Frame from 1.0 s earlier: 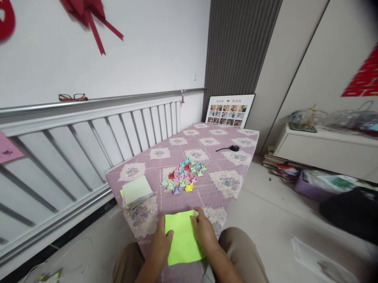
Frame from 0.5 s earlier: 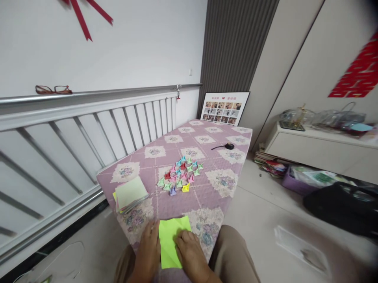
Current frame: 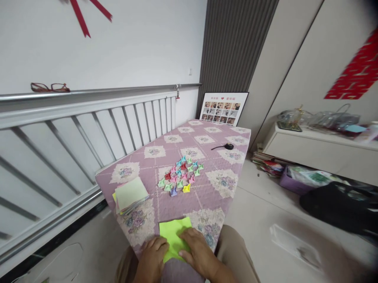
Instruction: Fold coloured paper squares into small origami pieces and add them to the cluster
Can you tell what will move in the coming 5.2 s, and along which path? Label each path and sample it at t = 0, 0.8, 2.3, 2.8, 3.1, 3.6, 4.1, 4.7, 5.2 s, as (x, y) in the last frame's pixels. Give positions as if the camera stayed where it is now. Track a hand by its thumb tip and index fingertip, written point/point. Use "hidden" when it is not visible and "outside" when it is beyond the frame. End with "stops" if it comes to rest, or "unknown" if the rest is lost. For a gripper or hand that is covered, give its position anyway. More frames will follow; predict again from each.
left hand: (160, 258)/(171, 247) (164, 255)/(170, 236) (180, 281)/(180, 245) (180, 282)/(181, 247) (180, 281)/(182, 249) outside/(170, 257) outside/(165, 260) (154, 269)/(160, 259) (161, 259)/(164, 262)
right hand: (180, 254)/(178, 240) (187, 241)/(186, 225) (186, 235)/(186, 222) (186, 235)/(187, 222) (193, 234)/(189, 231) (176, 251)/(176, 249) (197, 239)/(199, 244) (171, 261)/(169, 257) (173, 257)/(173, 258)

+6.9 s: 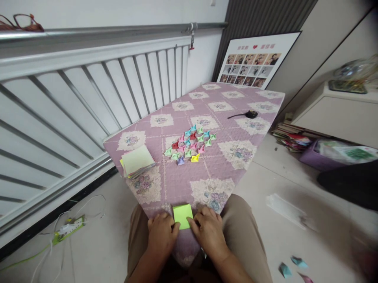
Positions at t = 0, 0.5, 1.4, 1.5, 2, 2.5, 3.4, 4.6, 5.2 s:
neon green paper square: (183, 216) (183, 217) (185, 216) (184, 217) (183, 217) (183, 217) (183, 216) (187, 210) (185, 209)
left hand: (175, 222)/(174, 228) (175, 220)/(176, 221) (176, 225)/(184, 215) (174, 226)/(182, 213) (179, 238)/(185, 230) (177, 238)/(185, 230) (177, 238)/(184, 230) (170, 223)/(175, 222) (169, 215)/(168, 220)
right hand: (191, 218)/(195, 224) (190, 217)/(195, 223) (190, 216)/(185, 207) (191, 216)/(186, 206) (190, 215)/(187, 207) (192, 215)/(189, 207) (193, 217)/(190, 215) (189, 223)/(189, 224) (186, 215)/(189, 220)

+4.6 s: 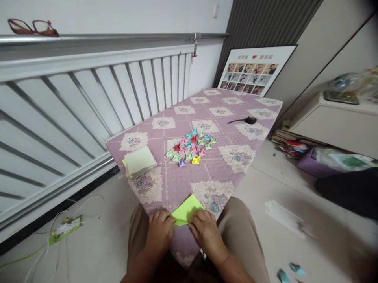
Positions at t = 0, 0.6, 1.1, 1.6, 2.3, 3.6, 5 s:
left hand: (170, 223)/(176, 222) (169, 215)/(169, 220) (170, 213)/(167, 218) (170, 214)/(167, 217) (178, 221)/(184, 217) (178, 205)/(179, 209) (185, 218)/(186, 215)
right hand: (189, 223)/(189, 224) (187, 215)/(190, 220) (187, 216)/(190, 220) (188, 216)/(191, 221) (186, 223)/(183, 221) (191, 215)/(190, 222) (193, 219)/(192, 218)

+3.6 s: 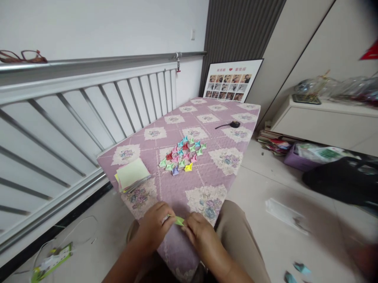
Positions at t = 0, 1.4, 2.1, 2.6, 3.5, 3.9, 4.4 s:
neon green paper square: (179, 221) (184, 215) (183, 214) (183, 214) (185, 213) (185, 213) (186, 218)
left hand: (172, 215)/(173, 219) (181, 228)/(182, 225) (171, 219)/(169, 225) (170, 220)/(168, 223) (176, 224)/(183, 218) (179, 220)/(181, 218) (176, 221)/(177, 212)
right hand: (185, 224)/(185, 231) (190, 228)/(188, 227) (187, 219)/(190, 222) (187, 219)/(189, 221) (193, 233)/(187, 223) (191, 218)/(191, 211) (190, 224)/(188, 215)

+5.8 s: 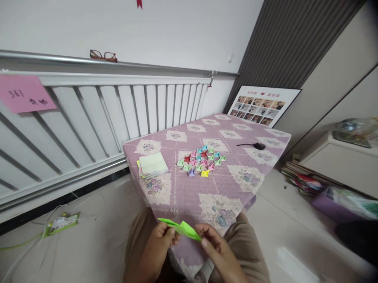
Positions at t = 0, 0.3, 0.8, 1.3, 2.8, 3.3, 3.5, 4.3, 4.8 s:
neon green paper square: (182, 229) (180, 236) (185, 247) (188, 251) (188, 253) (191, 259) (193, 251) (195, 263) (194, 266)
left hand: (178, 227)/(178, 230) (177, 237)/(179, 233) (185, 244)/(187, 240) (184, 248)/(189, 244) (184, 252)/(187, 262) (182, 256)/(186, 243) (182, 255)/(194, 242) (181, 261)/(188, 263) (181, 252)/(190, 236)
right hand: (200, 238)/(193, 229) (197, 241)/(195, 233) (201, 253)/(196, 241) (200, 246)/(199, 249) (200, 257)/(191, 258) (195, 262)/(190, 266) (198, 258)/(191, 252) (202, 251)/(200, 252) (200, 264)/(195, 271)

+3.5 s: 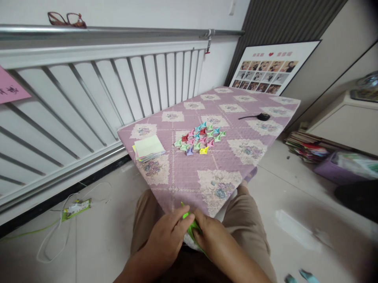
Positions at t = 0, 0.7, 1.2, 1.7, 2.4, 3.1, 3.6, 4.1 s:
neon green paper square: (191, 223) (194, 233) (192, 236) (192, 237) (195, 231) (201, 243) (200, 244) (197, 244)
left hand: (180, 228)/(192, 215) (180, 232)/(187, 233) (179, 224)/(188, 210) (177, 227)/(183, 233) (180, 228)/(189, 222) (189, 239)/(198, 240) (189, 247)/(192, 251) (186, 246)/(191, 252)
right hand: (196, 229)/(189, 224) (200, 223)/(197, 223) (198, 233)/(193, 240) (194, 237)/(192, 242) (198, 239)/(198, 245) (200, 250)/(206, 252) (200, 255)/(206, 259) (198, 251)/(201, 259)

